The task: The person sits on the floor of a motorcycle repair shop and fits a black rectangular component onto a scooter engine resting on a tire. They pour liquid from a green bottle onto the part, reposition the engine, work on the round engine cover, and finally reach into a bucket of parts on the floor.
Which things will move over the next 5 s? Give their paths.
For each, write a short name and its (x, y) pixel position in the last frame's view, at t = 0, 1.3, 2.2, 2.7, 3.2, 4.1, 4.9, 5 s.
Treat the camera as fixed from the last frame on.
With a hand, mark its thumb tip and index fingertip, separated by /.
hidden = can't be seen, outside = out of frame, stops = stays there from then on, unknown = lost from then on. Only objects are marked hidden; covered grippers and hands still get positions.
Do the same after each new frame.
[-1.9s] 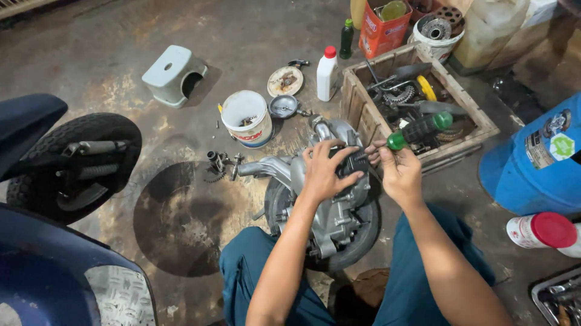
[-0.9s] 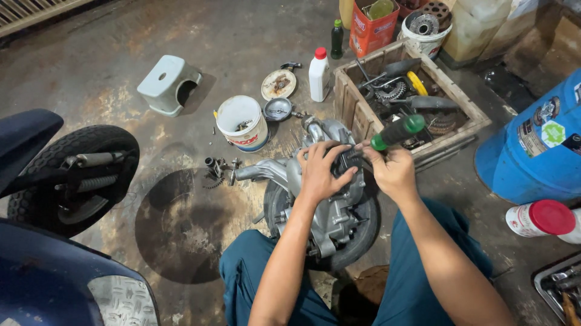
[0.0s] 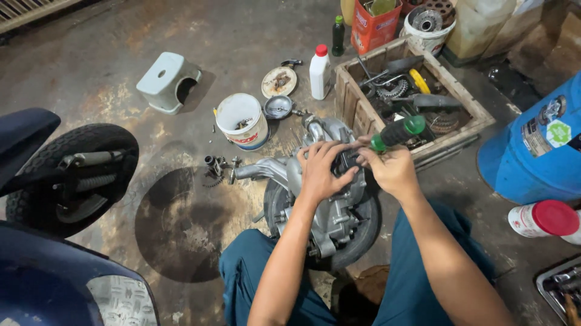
green and black screwdriver: (390, 136) (395, 141) (393, 144) (383, 143) (390, 145) (392, 142) (404, 146) (391, 150)
left hand: (355, 171)/(346, 147) (358, 173)/(350, 147) (356, 173)/(348, 148) (356, 175)/(349, 148) (356, 176)/(349, 149) (363, 180)/(351, 150) stops
right hand: (364, 149)/(361, 144) (363, 152)/(366, 144) (377, 154)/(380, 127) (373, 156)/(378, 134) (372, 157)/(380, 135) (376, 156)/(378, 139) (379, 157)/(387, 142) (373, 161)/(375, 144)

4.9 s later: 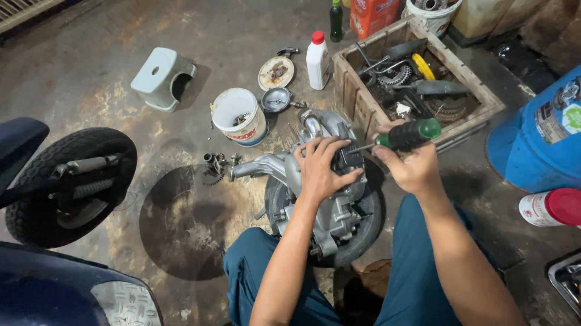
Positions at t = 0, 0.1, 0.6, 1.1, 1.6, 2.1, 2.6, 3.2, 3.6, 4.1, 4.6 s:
green and black screwdriver: (399, 137) (387, 142) (387, 141) (382, 145) (386, 140) (390, 138) (394, 137) (460, 121) (410, 136) (388, 144) (390, 146)
left hand: (360, 173)/(346, 143) (359, 173)/(345, 143) (357, 172)/(343, 143) (356, 169)/(341, 140) (358, 170)/(342, 140) (357, 168)/(339, 138) (357, 167)/(341, 137) (327, 153)/(313, 132) (310, 140)/(304, 133) (345, 122)/(334, 118) (344, 130)/(333, 119)
right hand: (374, 150)/(382, 133) (369, 154)/(369, 136) (364, 147)/(372, 134) (367, 151)/(371, 134) (360, 142)/(370, 136) (360, 146)/(366, 132) (363, 139)/(372, 133) (427, 119)/(429, 120) (374, 139)/(378, 137) (352, 150)/(357, 146) (352, 150)/(356, 147)

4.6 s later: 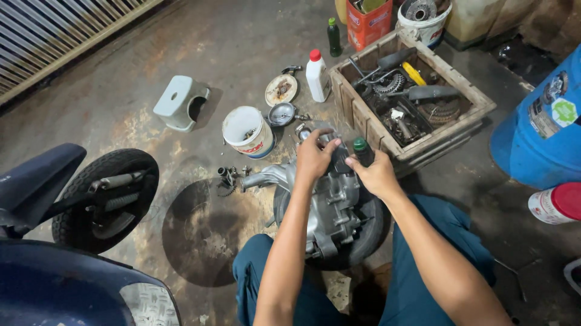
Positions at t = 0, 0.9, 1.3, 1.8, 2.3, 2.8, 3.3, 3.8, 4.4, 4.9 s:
green and black screwdriver: (363, 154) (360, 157) (375, 148) (368, 157) (375, 200) (379, 202) (343, 206) stops
silver scooter engine: (324, 193) (324, 193) (324, 193) (324, 193) (324, 193) (324, 193) (324, 193) (270, 183) (273, 190) (243, 199)
black rectangular ribbed cover: (340, 159) (338, 161) (264, 170) stops
loose dark grey tire: (330, 216) (330, 216) (330, 216) (330, 216) (330, 216) (330, 216) (283, 211) (280, 210) (283, 214) (265, 212)
left hand: (339, 142)/(329, 132) (328, 137)/(326, 133) (302, 148)/(299, 140) (255, 177)/(262, 174) (226, 151)/(237, 145) (223, 192)/(233, 189) (241, 252)/(249, 253) (280, 248)/(268, 253) (257, 235)/(248, 236) (226, 227)/(225, 223)
right hand: (349, 161)/(353, 158) (348, 163)/(352, 158) (358, 151)/(360, 152) (361, 150)/(367, 158) (391, 204)/(386, 192) (389, 193)/(387, 180) (327, 175)/(329, 159) (334, 173)/(333, 157) (344, 195)/(360, 177) (313, 213)/(328, 201)

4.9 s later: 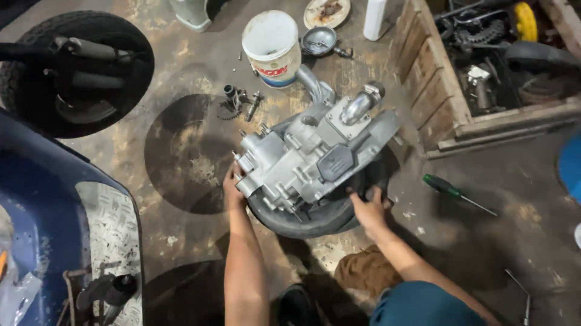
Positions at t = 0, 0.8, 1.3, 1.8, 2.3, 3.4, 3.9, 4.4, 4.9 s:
silver scooter engine: (314, 152) (310, 161) (334, 166) (345, 170) (340, 170) (324, 175) (357, 192) (407, 232) (429, 247)
loose dark grey tire: (311, 174) (321, 194) stops
left hand: (244, 168)/(242, 163) (229, 172)/(248, 169) (278, 169)/(269, 172) (285, 166)/(285, 168) (295, 172)/(299, 178) (308, 176)/(313, 178) (303, 176)/(308, 176) (317, 192)/(320, 191) (326, 185)/(319, 180)
right hand: (350, 192)/(369, 185) (379, 150)/(372, 142) (402, 129)/(370, 125) (390, 136)/(381, 136) (383, 134)/(393, 126) (371, 148)/(386, 137) (416, 143)/(415, 145) (495, 212)/(483, 210) (508, 225)/(497, 227)

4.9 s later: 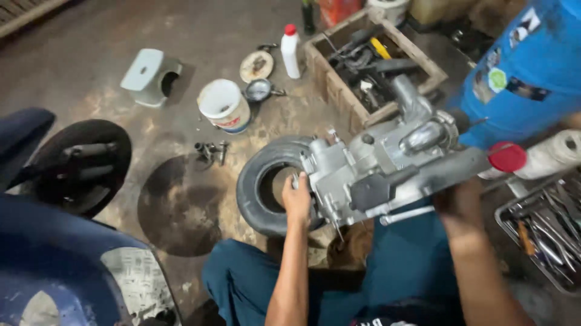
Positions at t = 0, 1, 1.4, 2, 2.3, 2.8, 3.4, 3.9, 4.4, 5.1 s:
silver scooter engine: (390, 168) (446, 194) (447, 185) (418, 186) (413, 182) (392, 183) (286, 179) (289, 177) (289, 179) (298, 182)
left hand: (305, 172)/(298, 172) (345, 152)/(332, 149) (354, 144)/(346, 145) (324, 192)/(316, 186) (340, 192)/(331, 183) (319, 151)/(317, 143) (227, 187)/(233, 181) (232, 195)/(238, 188) (242, 191)/(250, 187) (221, 165)/(244, 152)
right hand: (457, 151)/(450, 155) (489, 197)/(482, 191) (496, 212)/(489, 209) (484, 215)/(483, 209) (470, 208)/(470, 205) (439, 210)/(443, 214) (332, 171)/(336, 171) (332, 171)/(331, 174) (332, 163)/(333, 158) (334, 156)/(334, 157)

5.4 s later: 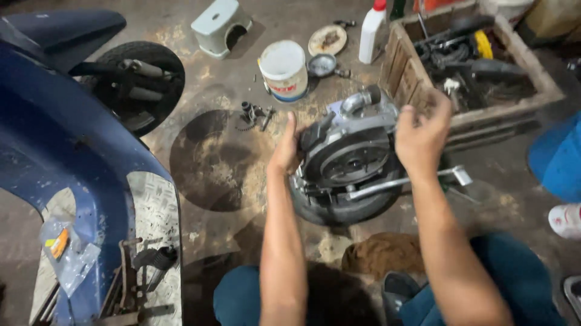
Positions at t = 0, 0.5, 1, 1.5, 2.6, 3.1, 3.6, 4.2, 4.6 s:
silver scooter engine: (350, 152) (337, 152) stops
black rectangular ribbed cover: (311, 138) (313, 132) (294, 119) (296, 122) (291, 123) (292, 123) (297, 125) (304, 124) (304, 126)
left hand: (291, 117)/(319, 126) (298, 125)/(315, 127) (317, 149)/(312, 126) (324, 153)/(316, 129) (321, 147)/(323, 125) (321, 145)/(324, 123) (322, 147)/(325, 125) (327, 149)/(324, 122) (329, 149)/(330, 126)
right hand: (409, 108)/(428, 90) (366, 111)/(360, 98) (335, 126)/(329, 111) (332, 132)/(327, 122) (363, 126)/(347, 122) (370, 129)/(348, 125) (370, 106)/(357, 101) (341, 131)/(339, 121) (345, 128)/(346, 125)

